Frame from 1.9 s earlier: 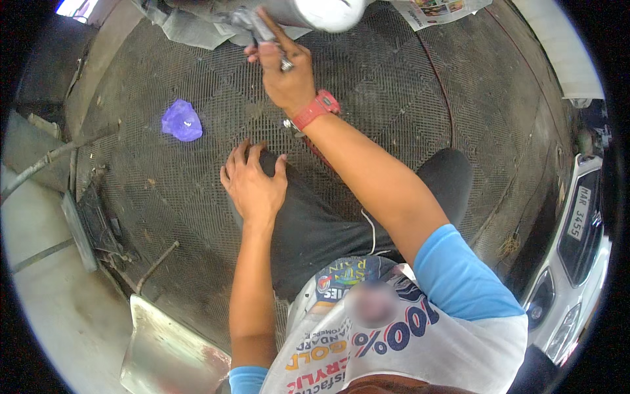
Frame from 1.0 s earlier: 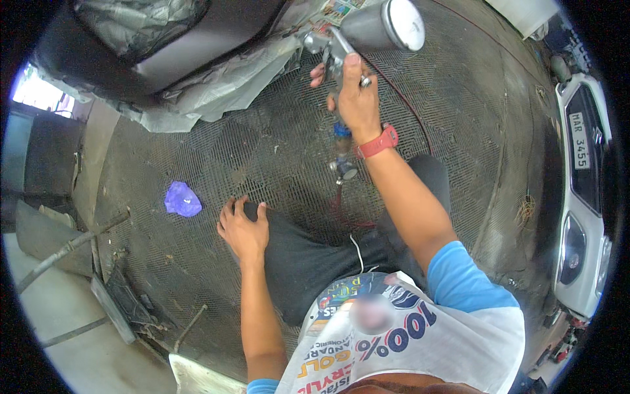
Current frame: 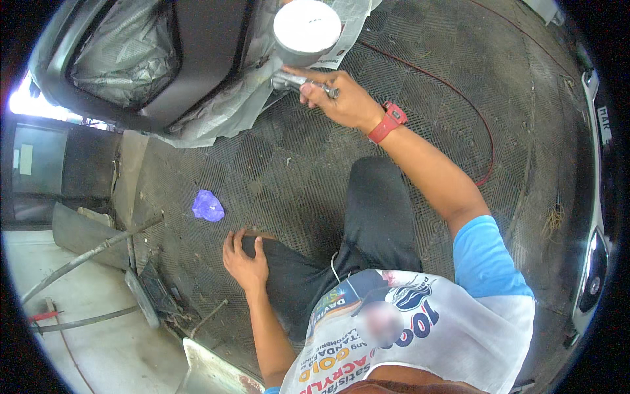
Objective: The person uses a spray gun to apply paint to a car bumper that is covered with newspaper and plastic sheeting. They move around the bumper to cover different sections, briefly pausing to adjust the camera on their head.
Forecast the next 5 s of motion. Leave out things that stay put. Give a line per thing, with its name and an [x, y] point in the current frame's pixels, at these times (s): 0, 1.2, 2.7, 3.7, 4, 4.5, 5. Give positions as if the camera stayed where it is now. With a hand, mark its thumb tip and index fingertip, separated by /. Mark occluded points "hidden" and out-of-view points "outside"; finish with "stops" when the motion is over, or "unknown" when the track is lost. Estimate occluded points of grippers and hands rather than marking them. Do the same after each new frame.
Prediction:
metal spray gun with paint cup: [303, 71] outside [90, 71] outside [106, 41] [78, 90] [81, 106]
left hand: [258, 241]/[242, 232] [249, 242]/[233, 236] [256, 229]/[242, 223] [254, 227]/[240, 221] stops
right hand: [301, 87]/[286, 72] outside [69, 82]/[85, 62] outside [86, 43]/[108, 27] [54, 91]/[72, 78] [59, 113]/[82, 92]

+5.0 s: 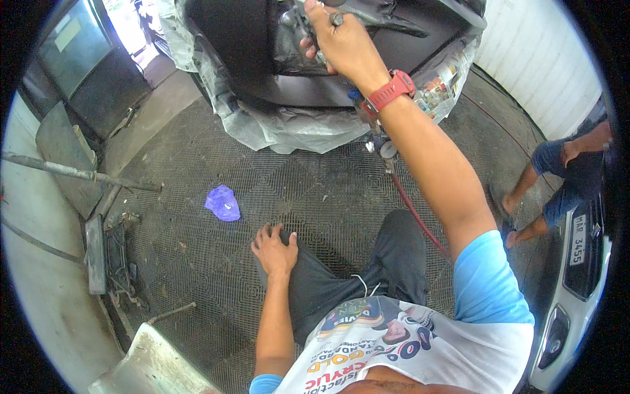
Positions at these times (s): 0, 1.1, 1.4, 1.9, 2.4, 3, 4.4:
metal spray gun with paint cup: [307, 22] [302, 62] [312, 65] [324, 16] [387, 11] [452, 50] [469, 92]
right hand: [306, 3]/[301, 13] [292, 79]/[296, 75] [300, 80]/[303, 74] outside outside [465, 36]/[441, 36] [476, 89]/[458, 93]

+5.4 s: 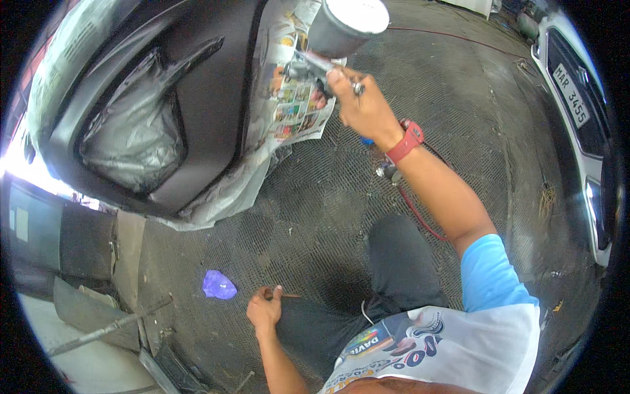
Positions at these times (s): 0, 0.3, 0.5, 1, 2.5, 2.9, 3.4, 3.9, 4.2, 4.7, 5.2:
metal spray gun with paint cup: [327, 61] outside outside outside outside outside outside outside outside outside outside
left hand: [280, 289]/[268, 290] [295, 301]/[285, 300] [307, 333]/[294, 329] [315, 375]/[305, 368] [437, 224]/[415, 246] [465, 239]/[448, 264] [462, 201]/[442, 232] [456, 220]/[444, 242] [436, 155]/[426, 183] [386, 72]/[380, 85] [377, 53]/[375, 63]
right hand: [327, 73]/[315, 65] outside outside outside outside outside outside outside outside outside outside

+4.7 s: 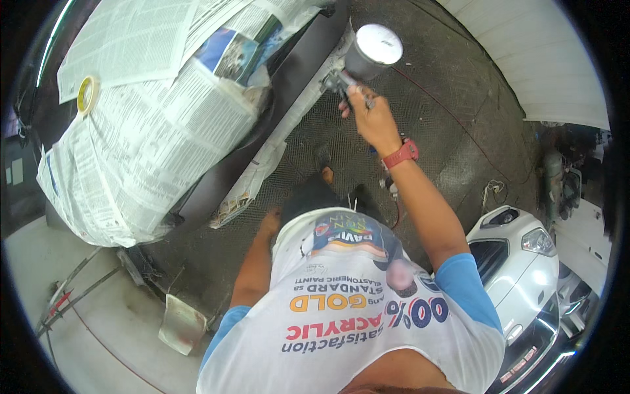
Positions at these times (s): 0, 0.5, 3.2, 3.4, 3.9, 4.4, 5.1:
metal spray gun with paint cup: [354, 75] [354, 37] outside outside outside outside outside
left hand: [280, 211]/[279, 206] [291, 187]/[292, 183] unknown
right hand: [348, 87]/[344, 82] [358, 46]/[342, 50] outside outside outside outside outside

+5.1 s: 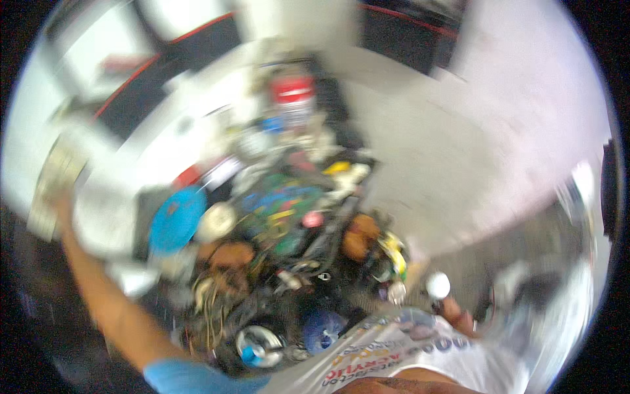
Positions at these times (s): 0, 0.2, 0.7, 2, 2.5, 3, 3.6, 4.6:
metal spray gun with paint cup: [438, 294] [453, 296] [448, 300] [532, 233] [542, 209] [547, 187] [552, 169] [563, 177]
left hand: [86, 196]/[77, 191] [129, 171]/[122, 169] [271, 206]/[264, 190] unknown
right hand: [442, 298]/[441, 287] [455, 311]/[453, 302] [450, 316]/[448, 302] [530, 247]/[528, 237] [542, 216]/[540, 209] [548, 195]/[546, 190] [554, 175]/[551, 172] [568, 181]/[563, 181]

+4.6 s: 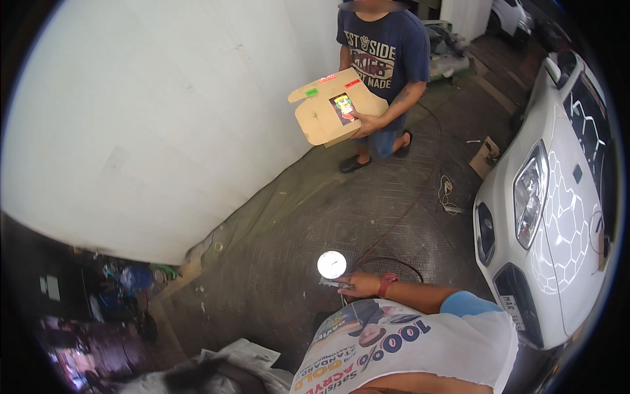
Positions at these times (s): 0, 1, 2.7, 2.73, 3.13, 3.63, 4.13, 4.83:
metal spray gun with paint cup: [334, 274] [384, 373] outside outside outside outside outside outside
left hand: [304, 341]/[305, 343] [394, 376]/[397, 372] outside outside outside [463, 384]/[464, 380] outside [440, 386]/[440, 382]
right hand: [341, 292]/[332, 281] [405, 379]/[384, 372] outside outside outside outside outside outside

